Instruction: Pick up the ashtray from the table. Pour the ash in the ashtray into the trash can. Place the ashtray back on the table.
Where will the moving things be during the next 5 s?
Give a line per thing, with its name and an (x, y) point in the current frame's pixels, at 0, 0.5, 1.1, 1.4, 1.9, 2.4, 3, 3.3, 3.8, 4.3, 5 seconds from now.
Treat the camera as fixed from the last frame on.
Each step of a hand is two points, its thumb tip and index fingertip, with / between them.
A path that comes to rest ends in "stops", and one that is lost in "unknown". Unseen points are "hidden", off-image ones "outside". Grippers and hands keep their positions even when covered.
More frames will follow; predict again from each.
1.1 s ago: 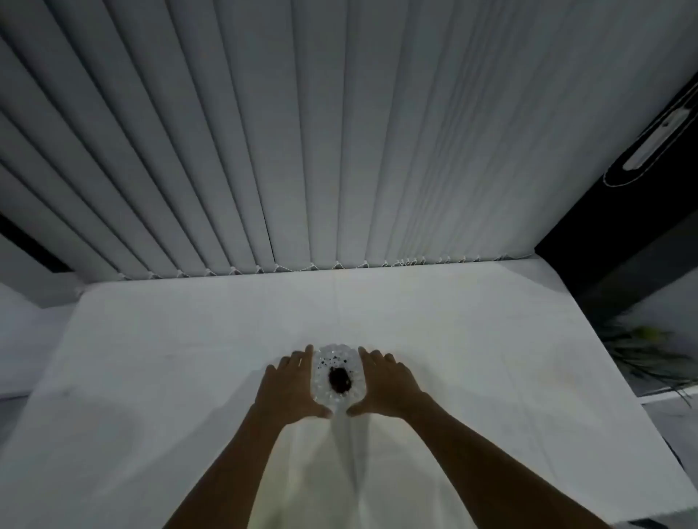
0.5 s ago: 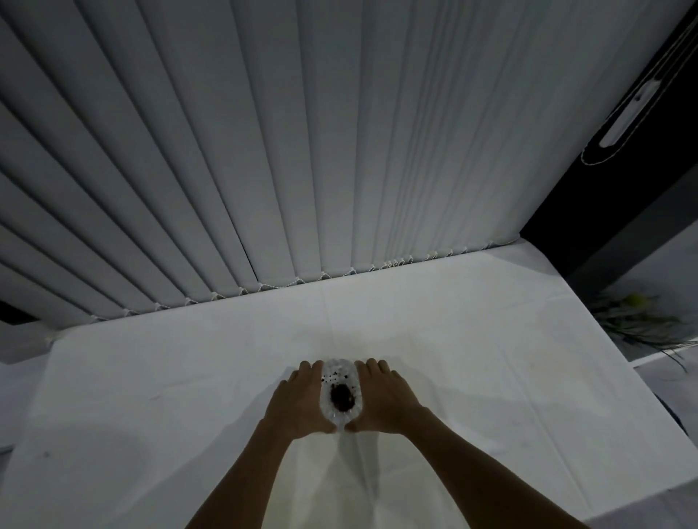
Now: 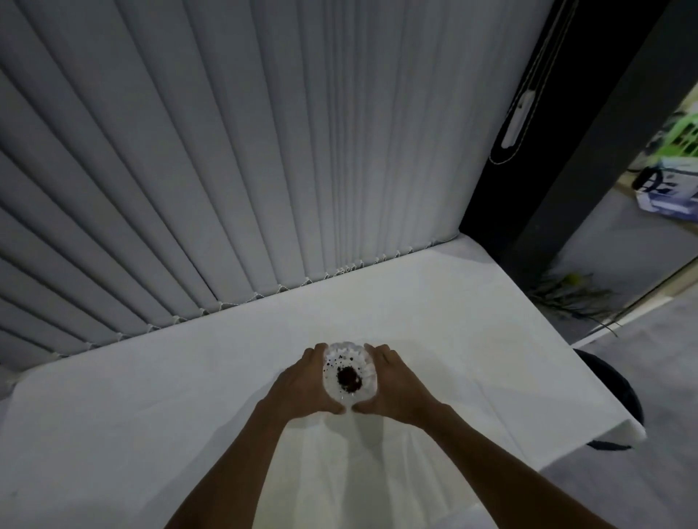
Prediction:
clear glass ashtray: (349, 374) (519, 371) outside outside (654, 369) (626, 380) (625, 377) (625, 382) (645, 374) outside outside
left hand: (348, 411)/(331, 352) (521, 411)/(497, 346) outside outside (658, 392)/(640, 355) (643, 360)/(618, 375) (642, 358)/(607, 372) (642, 363)/(610, 381) (654, 390)/(623, 371) outside outside/(691, 191)
right hand: (349, 412)/(359, 349) (516, 413)/(529, 345) outside outside (658, 386)/(671, 366) (634, 364)/(622, 381) (638, 360)/(627, 376) (638, 367)/(627, 382) (651, 390)/(647, 382) outside outside

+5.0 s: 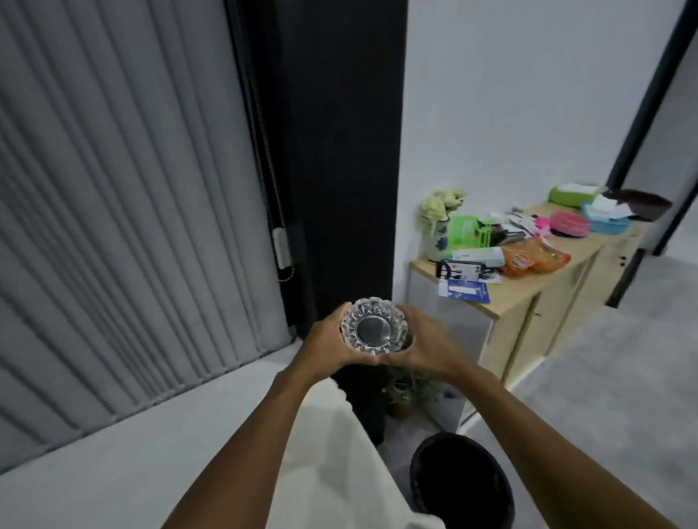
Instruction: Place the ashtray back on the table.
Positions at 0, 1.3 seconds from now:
clear glass ashtray: (373, 326) outside
left hand: (381, 363)/(360, 304) outside/(19, 519)
right hand: (373, 361)/(384, 311) outside/(46, 508)

